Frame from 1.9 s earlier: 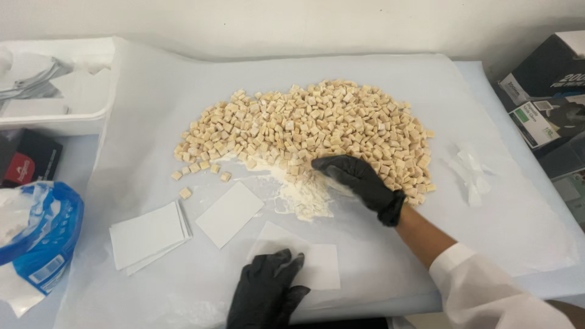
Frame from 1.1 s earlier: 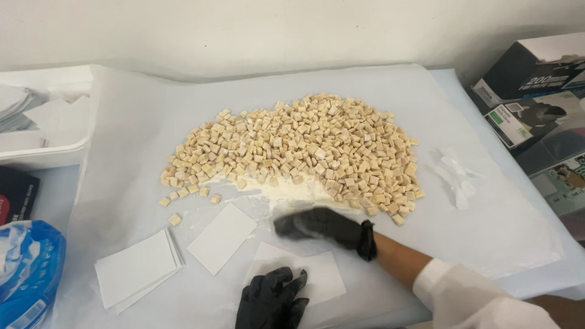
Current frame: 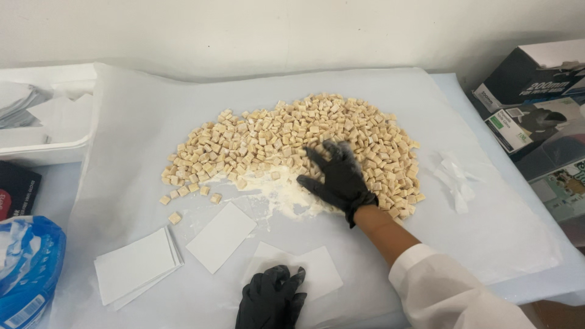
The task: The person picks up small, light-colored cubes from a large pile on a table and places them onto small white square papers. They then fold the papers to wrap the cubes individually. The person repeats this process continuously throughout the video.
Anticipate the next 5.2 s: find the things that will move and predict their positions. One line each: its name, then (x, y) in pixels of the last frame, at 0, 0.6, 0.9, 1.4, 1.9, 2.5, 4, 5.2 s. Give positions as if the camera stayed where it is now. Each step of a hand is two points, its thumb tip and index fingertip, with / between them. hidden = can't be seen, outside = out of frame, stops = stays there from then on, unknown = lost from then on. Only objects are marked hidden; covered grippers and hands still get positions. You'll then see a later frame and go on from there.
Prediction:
small beige cube: hidden hidden hidden (330, 221) (315, 278) (302, 281) (318, 259) hidden
small beige cube: hidden hidden (320, 231) (320, 231) (320, 231) (320, 231) (320, 231) (313, 258)
white wrapping paper: (315, 273) (312, 276) (310, 277) (309, 279) (300, 284) (293, 286) (320, 262) hidden
left hand: (300, 299)/(302, 270) (288, 290)/(287, 268) (282, 292)/(282, 265) (280, 280)/(279, 263) (284, 283)/(284, 272) (280, 289)/(279, 274) (302, 280)/(307, 261) (261, 292)/(264, 271)
right hand: (298, 180)/(305, 146) (316, 180)/(302, 166) (335, 230)/(323, 224) (331, 228)/(323, 215) (315, 287)/(306, 271) (304, 289)/(298, 270) (333, 258)/(318, 245) (317, 267)/(313, 253)

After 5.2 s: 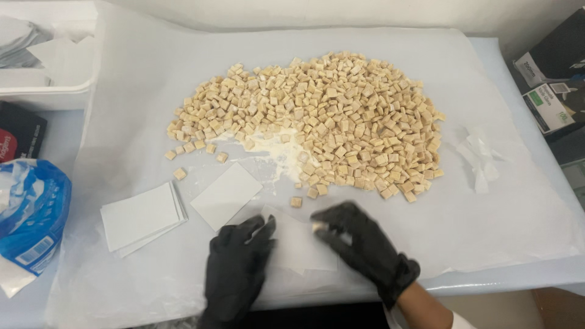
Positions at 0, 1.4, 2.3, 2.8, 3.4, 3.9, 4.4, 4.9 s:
small beige cube: (322, 189) (322, 189) (322, 189) (316, 217) (310, 253) (305, 238) (304, 237) (313, 227)
white wrapping paper: (292, 241) (321, 225) (287, 270) hidden hidden hidden hidden hidden
white wrapping paper: hidden hidden hidden (308, 246) (303, 255) (306, 244) (300, 239) (313, 229)
left hand: (263, 253)/(267, 233) (298, 232)/(305, 213) (266, 289)/(262, 277) (275, 250)/(277, 227) (273, 276)/(295, 251) (289, 260)/(279, 249) (286, 231)/(284, 227) (303, 232)/(301, 222)
right hand: (320, 234)/(318, 220) (339, 220)/(341, 217) (308, 251)/(294, 245) (331, 199)/(326, 188) (317, 253)/(304, 236) (325, 262)/(315, 238) (319, 240)/(312, 230) (322, 223)/(333, 225)

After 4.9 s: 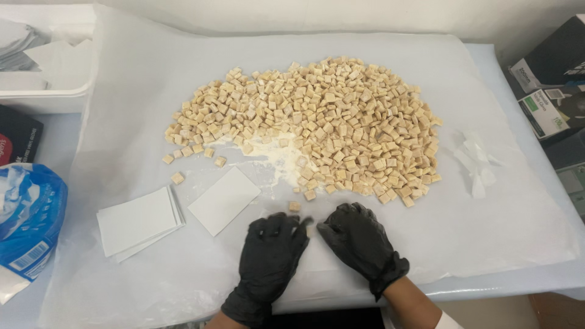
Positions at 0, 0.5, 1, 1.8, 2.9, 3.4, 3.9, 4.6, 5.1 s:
small beige cube: (311, 231) (316, 258) (297, 265) hidden hidden hidden hidden hidden hidden
small beige cube: (310, 195) (310, 195) (310, 195) (310, 195) (310, 195) (299, 224) (314, 256) hidden hidden
small beige cube: (294, 207) (294, 207) (294, 207) (294, 207) (294, 207) (294, 207) (294, 207) (295, 210) (306, 241)
white wrapping paper: (311, 233) (315, 258) (296, 265) hidden hidden hidden hidden hidden hidden
white wrapping paper: hidden hidden hidden (278, 242) (296, 237) (300, 226) (317, 254) hidden hidden
white wrapping paper: hidden hidden hidden hidden hidden hidden hidden (278, 241) (291, 247)
left hand: (301, 236)/(299, 226) (297, 257)/(303, 241) (298, 270)/(291, 255) (237, 301)/(231, 278) (282, 237)/(281, 234) (284, 223)/(286, 205) (303, 261)/(312, 238) (235, 284)/(224, 267) (278, 245)/(276, 240)
right hand: (320, 227)/(331, 229) (326, 255)/(315, 263) (307, 260)/(298, 257) (316, 228)/(307, 205) (322, 236)/(305, 223) (314, 223)/(327, 226) (327, 263)/(316, 268) (304, 221)/(296, 211) (308, 249)/(301, 232)

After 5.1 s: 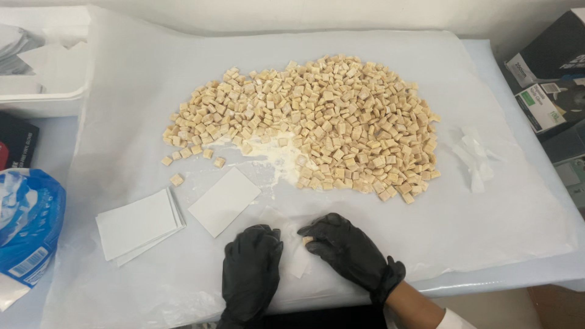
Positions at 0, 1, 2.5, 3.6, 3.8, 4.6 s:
small beige cube: (307, 240) (308, 239) (328, 231) hidden hidden hidden
small beige cube: hidden hidden hidden hidden (320, 221) (305, 244)
white wrapping paper: (292, 247) (296, 243) (331, 235) hidden hidden hidden
left hand: (279, 244)/(277, 239) (282, 242)/(283, 226) (308, 234)/(316, 221) (257, 253)/(257, 230) (279, 247)/(276, 222) (265, 269)/(291, 239)
right hand: (309, 248)/(302, 232) (312, 248)/(306, 233) (340, 235)/(322, 246) (319, 190)/(311, 181) (331, 209)/(320, 193) (309, 251)/(302, 234)

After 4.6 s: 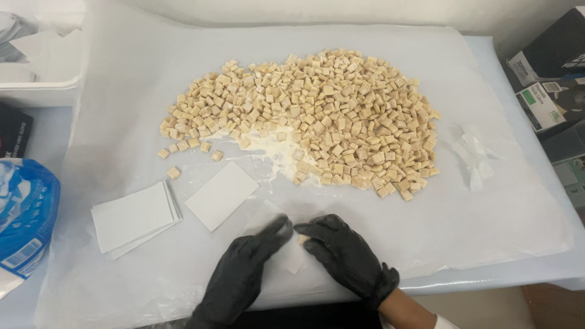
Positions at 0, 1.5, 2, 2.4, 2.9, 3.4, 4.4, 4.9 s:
white wrapping paper: (285, 239) (308, 249) hidden hidden hidden hidden hidden hidden
white wrapping paper: hidden hidden (271, 232) (289, 234) (294, 243) (291, 242) (292, 235) (307, 230)
left hand: (261, 264)/(289, 234) (294, 261)/(297, 251) (258, 287)/(259, 268) (278, 271)/(284, 237) (284, 243)/(280, 219) (280, 241)/(278, 217) (283, 232)/(283, 224) (296, 231)/(296, 217)
right hand: (307, 246)/(299, 229) (322, 252)/(313, 235) (308, 234)/(297, 225) (325, 183)/(320, 172) (314, 233)/(307, 222) (309, 245)/(300, 221) (313, 248)/(299, 236) (318, 223)/(326, 226)

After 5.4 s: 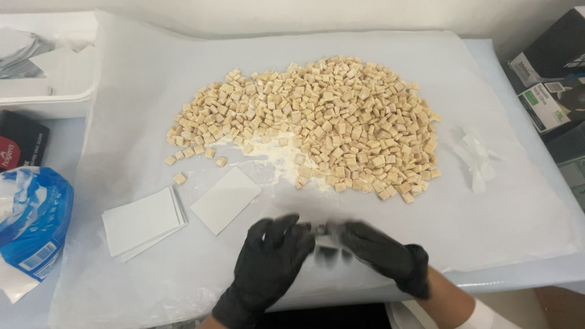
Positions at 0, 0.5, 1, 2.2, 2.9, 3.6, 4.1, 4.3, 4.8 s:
small beige cube: hidden hidden (340, 188) (302, 247) (318, 233) (313, 291) hidden hidden hidden
small beige cube: hidden hidden hidden (346, 196) (346, 196) (346, 196) (342, 211) (333, 221) (307, 243)
white wrapping paper: (325, 239) (297, 260) hidden hidden hidden hidden hidden hidden hidden
white wrapping paper: hidden hidden (282, 239) (293, 249) (320, 230) (317, 286) hidden hidden hidden
white wrapping paper: hidden hidden hidden hidden hidden (279, 236) (293, 242) (290, 240) (292, 249)
left hand: (302, 248)/(310, 230) (303, 270)/(302, 262) (209, 266)/(208, 236) (284, 239)/(286, 228) (299, 233)/(305, 216) (293, 287)/(297, 271) (293, 291)/(300, 257) (309, 281)/(311, 250) (269, 258)/(279, 231)
right hand: (332, 227)/(321, 211) (321, 261)/(307, 249) (343, 193)/(337, 182) (309, 257)/(301, 238) (347, 223)/(338, 205) (318, 256)/(309, 246) (345, 219)/(342, 204) (336, 232)/(330, 213) (309, 251)/(303, 234)

